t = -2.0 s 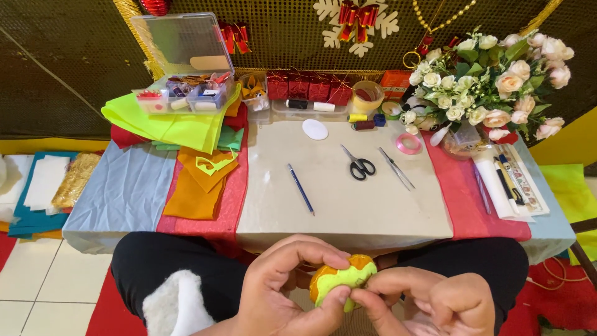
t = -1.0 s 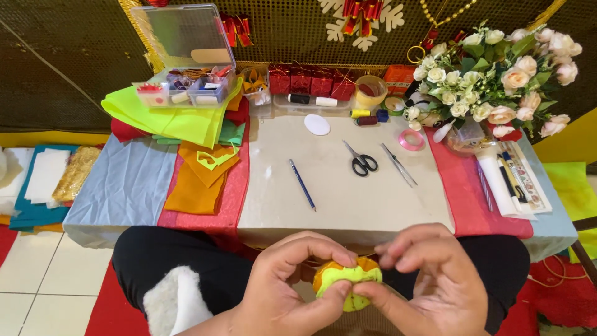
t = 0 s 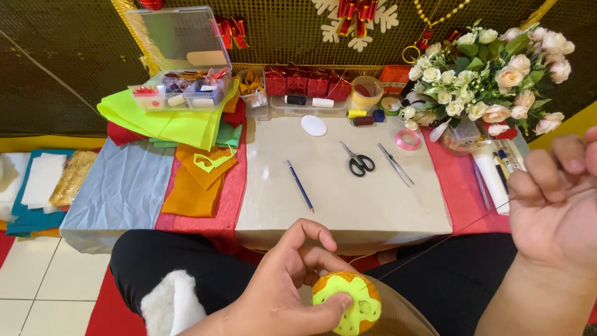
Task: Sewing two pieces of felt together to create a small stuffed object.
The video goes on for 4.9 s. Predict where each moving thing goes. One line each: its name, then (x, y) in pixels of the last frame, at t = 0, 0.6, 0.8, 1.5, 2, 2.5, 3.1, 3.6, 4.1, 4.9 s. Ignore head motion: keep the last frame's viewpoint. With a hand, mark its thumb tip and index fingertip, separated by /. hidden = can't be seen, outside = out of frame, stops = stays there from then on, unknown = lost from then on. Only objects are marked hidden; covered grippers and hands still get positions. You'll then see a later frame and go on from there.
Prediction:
orange and neon-yellow stuffed felt toy: (347, 302) (347, 303) (346, 305) (325, 240) (319, 237) (314, 246) (319, 260) stops
sewing needle with dark thread: (588, 149) (589, 145) (588, 147) (520, 151) (515, 165) (380, 251) (357, 268) (351, 268) (348, 264) (350, 260)
left hand: (344, 301)/(331, 252) (343, 306)/(335, 284) (342, 307)/(337, 285) (326, 249)/(308, 210) (323, 248)/(321, 220) (322, 251)/(317, 216) (326, 263)/(328, 230) (326, 267)/(328, 231) (329, 264)/(330, 230) (337, 278)/(331, 247)
right hand: outside/(589, 156) outside/(592, 164) (596, 155)/(590, 159) (530, 160)/(531, 161) (523, 185)/(527, 182) (396, 258)/(398, 247) (368, 276)/(367, 267) (368, 273)/(363, 265) (365, 274)/(357, 260) (368, 274)/(361, 255)

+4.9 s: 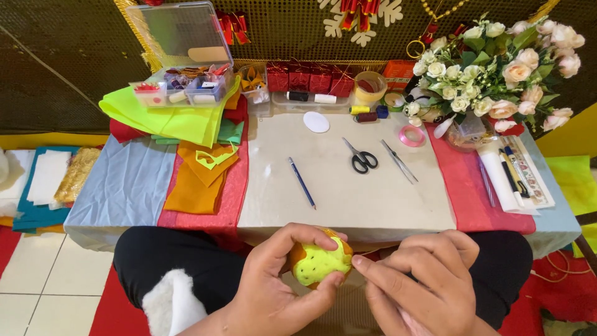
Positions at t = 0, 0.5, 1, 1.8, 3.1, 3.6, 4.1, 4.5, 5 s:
orange and neon-yellow stuffed felt toy: (321, 260) (328, 283) (337, 277) (335, 277) (335, 282) stops
sewing needle with dark thread: (350, 262) (353, 279) (358, 279) (355, 285) stops
left hand: (337, 280)/(331, 248) (345, 319)/(349, 269) (341, 305)/(342, 267) (333, 305)/(347, 271) (336, 309)/(350, 274) (336, 307)/(352, 275) (338, 306)/(352, 273) stops
right hand: (368, 276)/(361, 257) (370, 288)/(358, 272) (377, 284)/(366, 270) (375, 289)/(361, 278) (372, 292)/(358, 285) (369, 294)/(356, 287) (370, 287)/(358, 283) (373, 288)/(364, 280) (369, 291)/(361, 283)

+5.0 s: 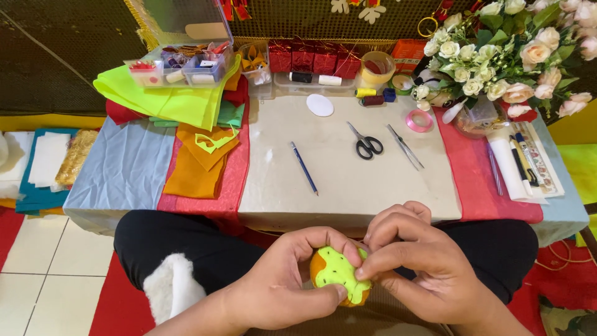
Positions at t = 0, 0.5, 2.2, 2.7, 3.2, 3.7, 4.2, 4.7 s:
orange and neon-yellow stuffed felt toy: (340, 273) (340, 268) (290, 204) (283, 198) (296, 211) (323, 253) (327, 263) (320, 250)
sewing needle with dark thread: (357, 277) (357, 268) hidden hidden hidden (359, 270) (355, 273) (350, 266)
left hand: (344, 295)/(357, 266) (346, 289)/(353, 256) (306, 224)/(291, 197) (298, 217)/(284, 191) (300, 234)/(295, 209) (324, 275)/(326, 256) (329, 285)/(332, 264) (331, 278)/(320, 255)
right hand: (373, 282)/(366, 274) (369, 274)/(366, 264) (584, 326)/outside unknown

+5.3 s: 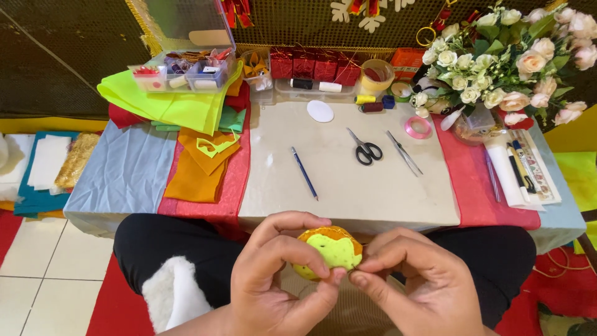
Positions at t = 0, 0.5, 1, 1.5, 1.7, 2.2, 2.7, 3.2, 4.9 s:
orange and neon-yellow stuffed felt toy: (328, 253) (331, 253) (328, 256) (325, 257) (333, 264) (331, 257) (344, 279) (343, 290) (298, 221)
sewing needle with dark thread: (350, 272) (351, 273) (350, 271) (348, 270) (348, 265) (352, 260) (466, 159) (571, 113) hidden
left hand: (340, 275)/(321, 267) (342, 277)/(325, 260) (342, 275)/(329, 257) (334, 275)/(323, 256) (340, 283)/(324, 256) (346, 278)/(313, 233) (349, 295)/(332, 244) (347, 306)/(336, 250) (312, 240)/(295, 192)
right hand: (361, 281)/(368, 273) (361, 282)/(369, 277) (358, 281)/(365, 275) (364, 294)/(380, 266) (363, 292)/(377, 262) (362, 267)/(362, 255) (482, 169)/(467, 175) (571, 125)/(563, 141) unknown

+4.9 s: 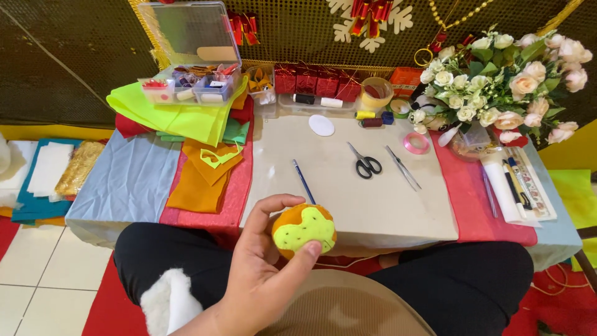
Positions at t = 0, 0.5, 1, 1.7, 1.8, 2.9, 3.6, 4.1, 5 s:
orange and neon-yellow stuffed felt toy: (304, 231) (330, 264) (332, 268) (333, 272) (334, 272) (330, 278) stops
sewing needle with dark thread: hidden (359, 289) (355, 287) (354, 288) (354, 288) (350, 286) stops
left hand: (317, 250)/(302, 204) (339, 283)/(323, 238) (343, 286)/(322, 245) (345, 290)/(332, 252) (345, 289)/(333, 252) (334, 270)/(328, 260) stops

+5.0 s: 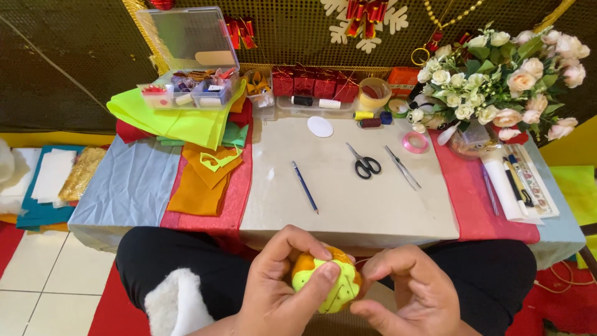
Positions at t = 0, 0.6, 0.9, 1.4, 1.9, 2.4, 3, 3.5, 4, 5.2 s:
orange and neon-yellow stuffed felt toy: (326, 279) (335, 286) (335, 283) (329, 282) (327, 287) (321, 269) (323, 276) (324, 277) (324, 276) (318, 260)
sewing needle with dark thread: (347, 282) (356, 272) (399, 210) (570, 178) (469, 225) (367, 272) (356, 267) (356, 269) (356, 270) (360, 300)
left hand: (330, 271)/(324, 258) (349, 281)/(327, 245) (347, 279)/(335, 258) (338, 287)/(335, 260) (337, 292)/(336, 265) (328, 290)/(323, 257) (340, 300)/(323, 269) (342, 301)/(323, 269) (342, 299)/(324, 265) (333, 278)/(319, 250)
right hand: (358, 311)/(374, 275) (365, 274)/(363, 270) (409, 224)/(392, 230) (566, 190)/(564, 195) (594, 193)/(589, 200) (382, 279)/(386, 265) (374, 274)/(370, 263) (374, 276)/(371, 265) (373, 273)/(371, 266) (369, 307)/(374, 298)

